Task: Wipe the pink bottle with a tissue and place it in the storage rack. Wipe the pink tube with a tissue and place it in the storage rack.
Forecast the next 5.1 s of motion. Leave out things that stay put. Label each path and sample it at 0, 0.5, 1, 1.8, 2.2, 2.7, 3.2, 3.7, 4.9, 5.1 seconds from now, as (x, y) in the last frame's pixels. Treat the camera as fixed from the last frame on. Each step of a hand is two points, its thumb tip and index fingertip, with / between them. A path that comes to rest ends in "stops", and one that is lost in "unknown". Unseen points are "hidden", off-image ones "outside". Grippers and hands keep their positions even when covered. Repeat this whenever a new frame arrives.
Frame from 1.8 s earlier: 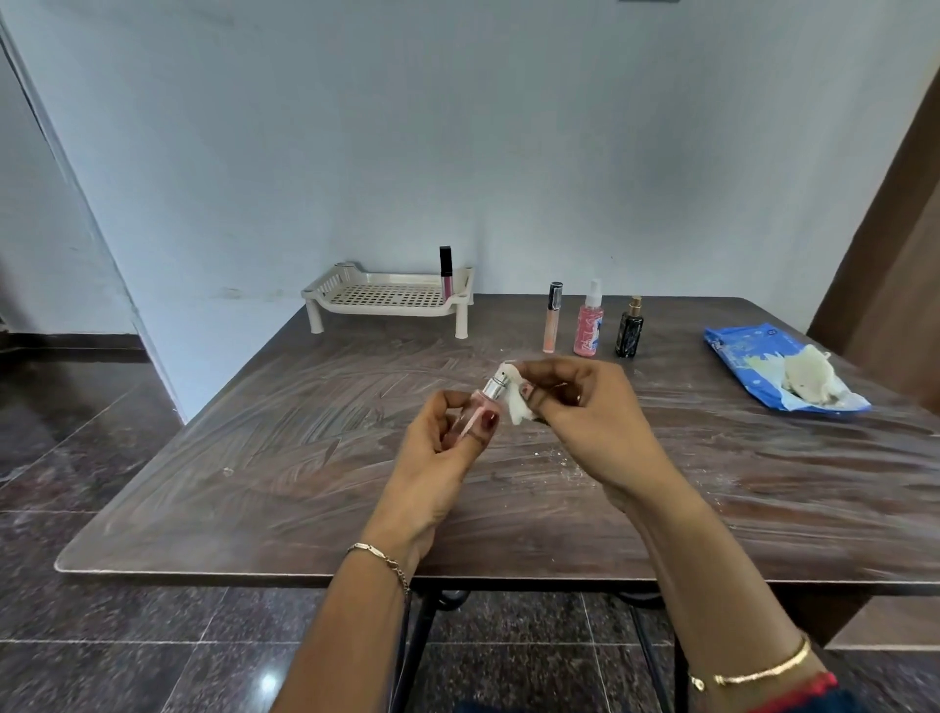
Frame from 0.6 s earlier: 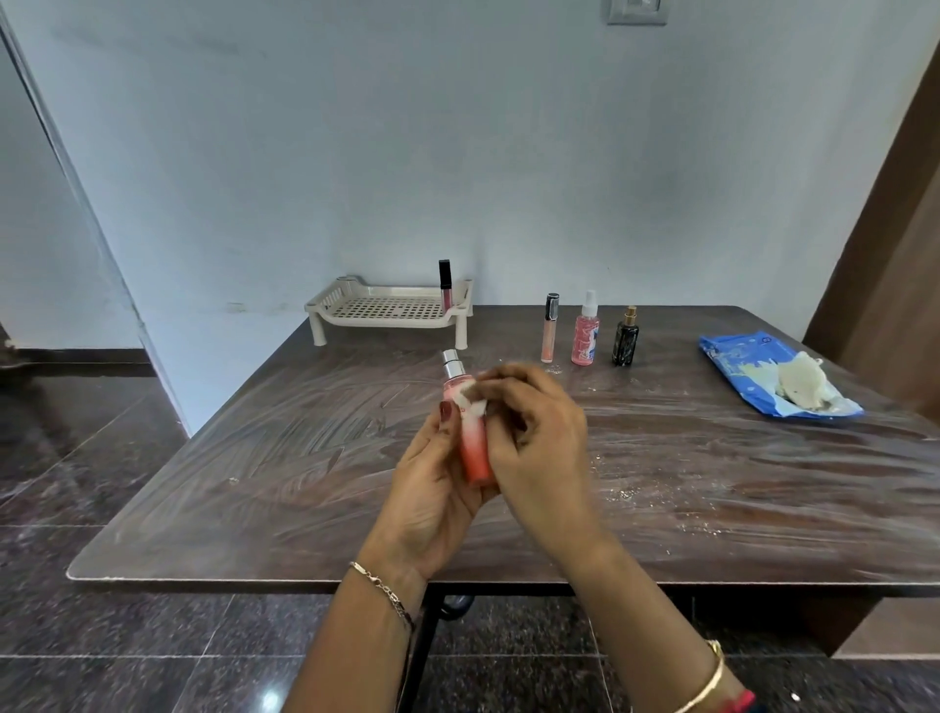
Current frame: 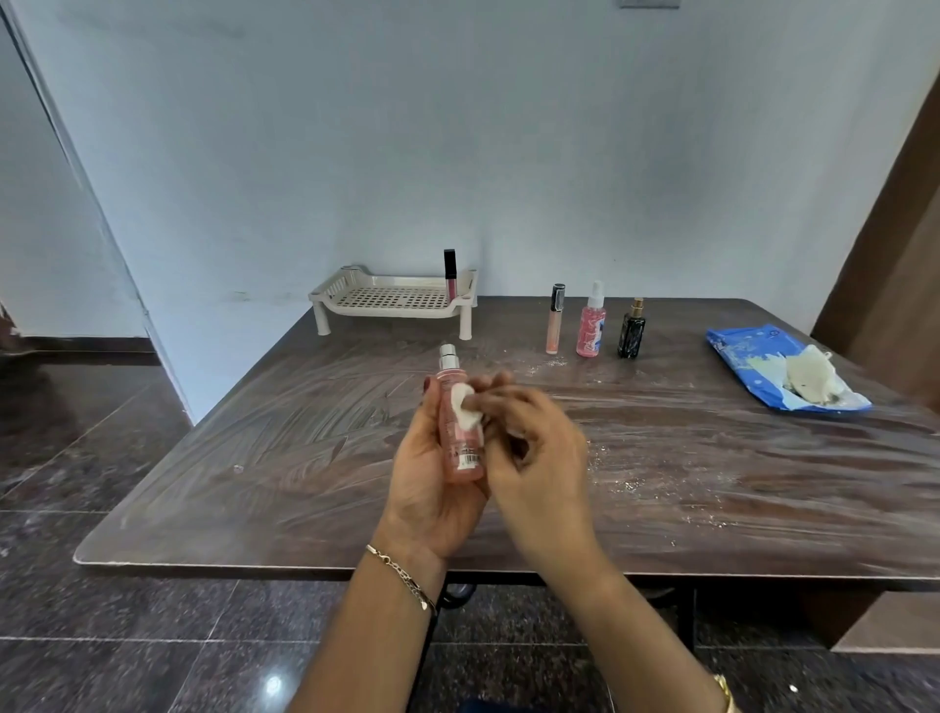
peach-pink bottle with silver top: (458, 418) (457, 392) (490, 366) (460, 332) (428, 272) (425, 278) (434, 278) hidden (434, 280) (434, 280)
pale pink tube with black cap: (555, 319) (555, 319) (555, 319) (555, 319) (555, 319) (555, 319) (555, 319) (555, 319) (550, 323) (535, 346)
small white tissue: (466, 406) (493, 422) (528, 419) (512, 372) (486, 321) (483, 310) (483, 315) (514, 314) (591, 315) (587, 311)
left hand: (440, 383)/(491, 382) (443, 356)/(469, 365) (503, 358)/(507, 342) (470, 324)/(456, 312) (440, 269)/(424, 255) (436, 274)/(422, 269) (444, 283)/(436, 276) (463, 240)/(451, 222) (568, 274)/(553, 280) (550, 293)/(541, 293)
right hand: (483, 425)/(461, 396) (497, 438)/(489, 409) (515, 414)/(520, 407) (491, 372)/(503, 370) (482, 315)/(486, 318) (483, 316)/(484, 308) (484, 320)/(485, 314) (513, 320)/(517, 312) (590, 321)/(598, 306) (585, 315)/(592, 296)

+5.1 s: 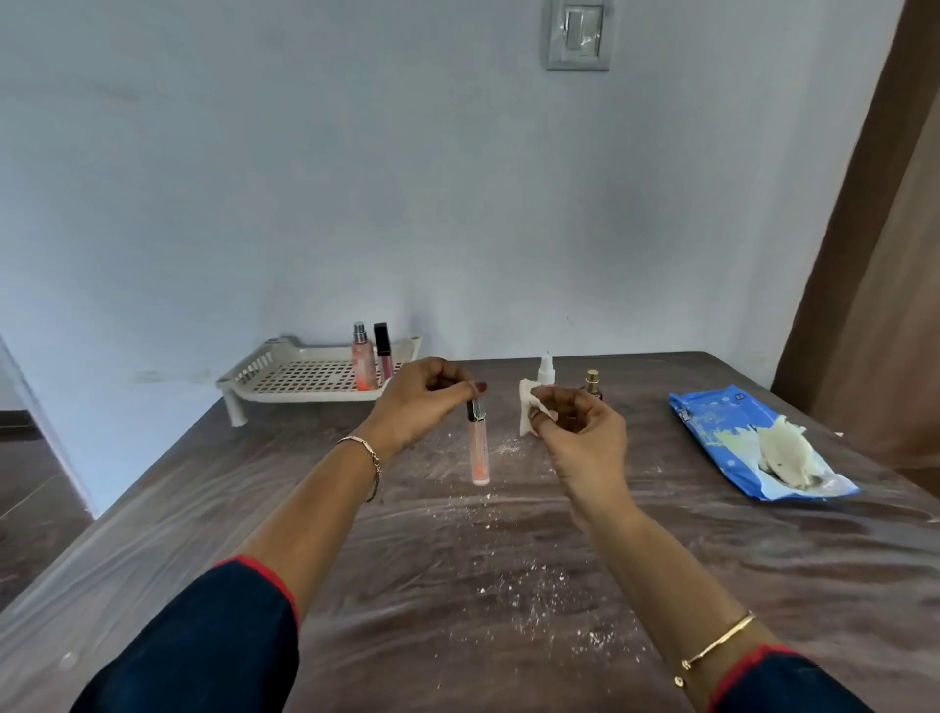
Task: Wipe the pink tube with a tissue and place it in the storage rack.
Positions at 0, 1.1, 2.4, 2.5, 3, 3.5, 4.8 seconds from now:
pale pink tube with black cap: (477, 438) (464, 551) (464, 544) (464, 546) (465, 548) (463, 542) (476, 543)
small white tissue: (530, 406) (466, 524) (452, 510) (451, 512) (455, 632) (452, 580) (470, 518)
left hand: (486, 384)/(476, 384) (420, 490)/(472, 490) (415, 509)/(456, 474) (416, 511)/(454, 475) (454, 500)/(467, 495) (462, 492)/(451, 498) (490, 468)/(460, 499)
right hand: (528, 410)/(534, 387) (484, 550)/(459, 519) (473, 518)/(449, 502) (473, 521)/(454, 504) (479, 628)/(446, 620) (475, 604)/(449, 579) (484, 520)/(468, 504)

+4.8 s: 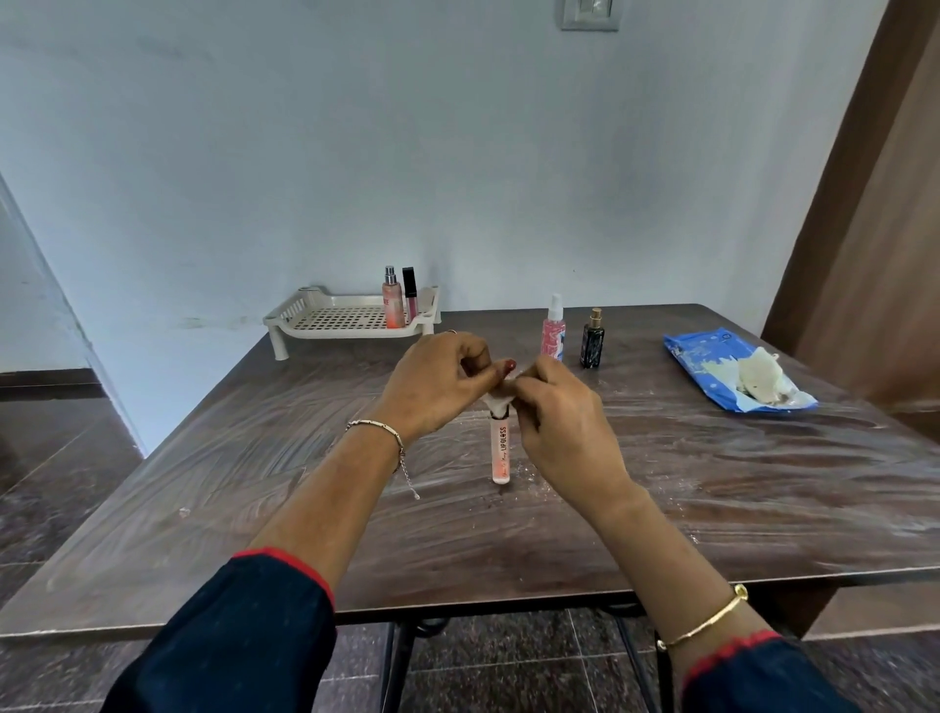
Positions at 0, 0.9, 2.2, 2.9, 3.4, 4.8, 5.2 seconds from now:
pale pink tube with black cap: (499, 434) (502, 432) (510, 428) (515, 437) (523, 446) (500, 444) (499, 479)
small white tissue: (499, 400) (500, 457) (502, 431) (529, 439) (521, 400) (502, 420) (481, 467)
left hand: (516, 361)/(491, 387) (510, 377)/(496, 388) (528, 335)/(491, 381) (524, 405)/(517, 393) (545, 429)/(505, 371) (486, 421)/(487, 402) (471, 471)/(485, 467)
right hand: (510, 400)/(497, 390) (520, 465)/(499, 454) (524, 448)/(502, 426) (548, 447)/(526, 434) (533, 412)/(524, 395) (506, 430)/(493, 407) (489, 463)/(472, 441)

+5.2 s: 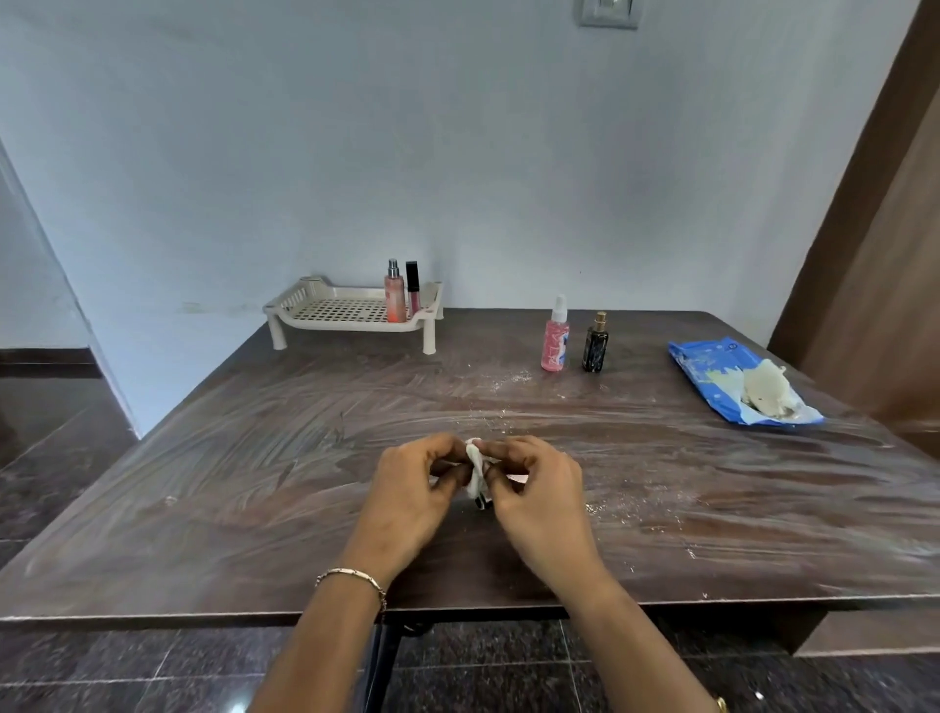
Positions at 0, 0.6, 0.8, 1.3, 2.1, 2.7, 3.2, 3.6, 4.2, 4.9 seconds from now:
pale pink tube with black cap: (493, 482) (521, 480) (509, 472) (518, 469) (514, 462) (484, 469) (472, 461) (483, 442) (493, 430) (476, 409)
small white tissue: (476, 469) (555, 470) (515, 461) (578, 475) (567, 460) (481, 497) (504, 510) (484, 519) (486, 485) (486, 452)
left hand: (465, 473)/(480, 470) (515, 485)/(499, 470) (511, 485)/(503, 461) (497, 492)/(488, 456) (490, 494)/(481, 456) (473, 458)/(470, 431) (437, 435)/(436, 410) (493, 472)/(503, 439) (485, 445)/(505, 438) (491, 460)/(485, 412)
right hand: (484, 466)/(468, 442) (572, 476)/(548, 462) (531, 473)/(509, 446) (601, 475)/(581, 435) (568, 466)/(585, 440) (491, 485)/(487, 430) (506, 506)/(510, 458) (491, 516)/(481, 491) (479, 477)/(496, 444) (473, 438)/(490, 412)

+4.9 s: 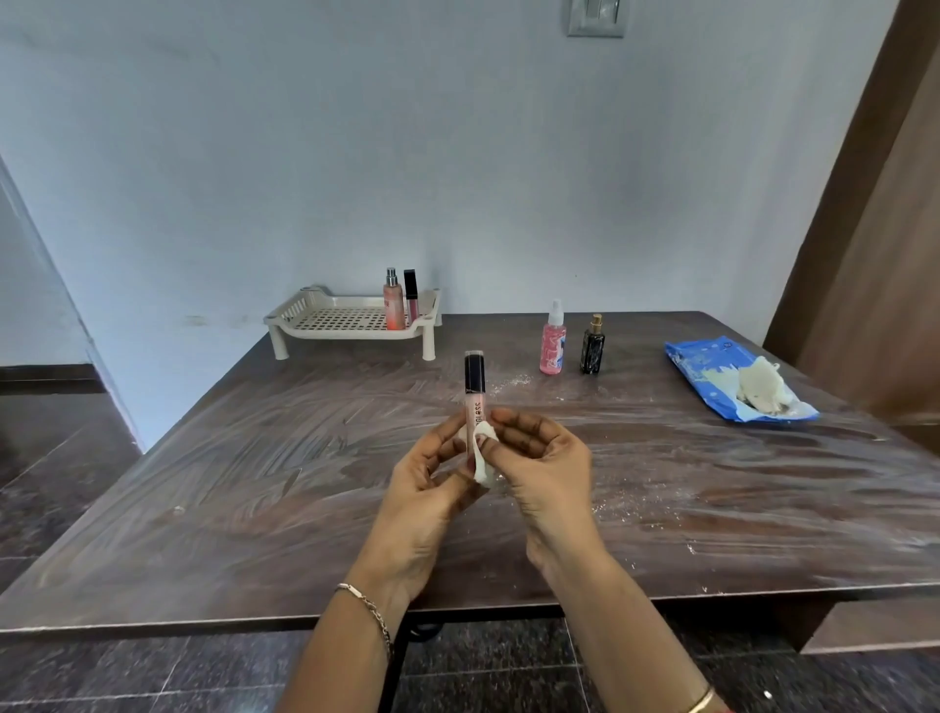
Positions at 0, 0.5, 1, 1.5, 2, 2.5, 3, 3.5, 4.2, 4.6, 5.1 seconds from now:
pale pink tube with black cap: (476, 412) (476, 403) (480, 394) (495, 417) (503, 447) (473, 406) (437, 410) (443, 410) (396, 323) (351, 286) (368, 297)
small white tissue: (486, 453) (478, 437) (473, 426) (493, 401) (498, 393) (467, 429) (463, 437) (485, 410) (464, 380) (427, 346) (437, 339)
left hand: (491, 460)/(484, 415) (506, 461)/(481, 403) (486, 442)/(480, 394) (499, 465)/(496, 443) (499, 493)/(532, 483) (487, 452)/(509, 440) (459, 399)/(476, 404) (473, 399)/(493, 384) (424, 325)/(424, 328) (369, 295)/(362, 290) (376, 304)/(369, 297)
right hand: (473, 440)/(489, 414) (468, 427)/(476, 416) (468, 415)/(481, 396) (491, 400)/(503, 378) (507, 383)/(506, 360) (470, 420)/(482, 403) (468, 444)/(465, 414) (486, 406)/(496, 397) (470, 370)/(481, 369) (432, 338)/(441, 334) (440, 333)/(448, 329)

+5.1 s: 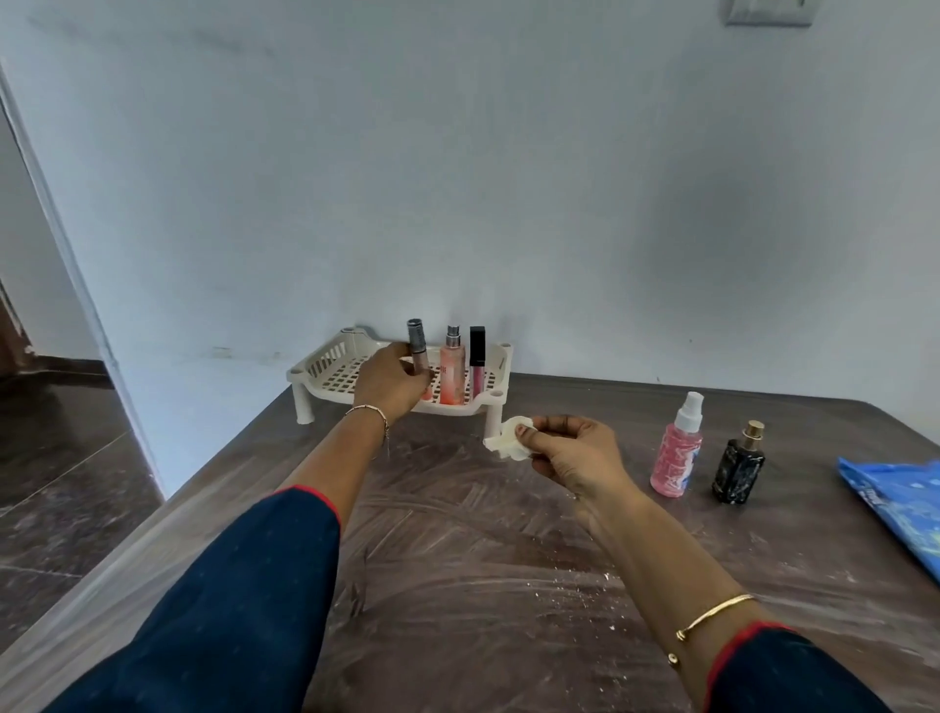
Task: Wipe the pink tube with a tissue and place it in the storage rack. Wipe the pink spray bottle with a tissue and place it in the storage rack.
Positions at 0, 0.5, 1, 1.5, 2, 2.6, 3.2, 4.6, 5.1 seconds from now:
pink spray bottle with white cap: (679, 450) (679, 450) (679, 450) (679, 450) (672, 442) (599, 513) (571, 616) (552, 576) (562, 586)
small white tissue: (510, 438) (515, 436) (528, 435) (620, 446) (702, 482) (688, 513) (634, 635) (575, 703) (580, 562)
left hand: (429, 371)/(421, 358) (438, 371)/(431, 373) (429, 340)/(388, 314) (643, 357)/(644, 353) (690, 386)/(685, 387) (617, 425)/(608, 428) (593, 535)/(584, 525) (572, 505)/(581, 488) (590, 508)/(595, 488)
right hand: (516, 430)/(527, 424) (522, 428)/(531, 422) (535, 428)/(542, 423) (632, 435)/(638, 434) (717, 475)/(722, 473) (689, 515)/(728, 500) (643, 621)/(653, 600) (572, 708)/(550, 672) (591, 630)/(573, 593)

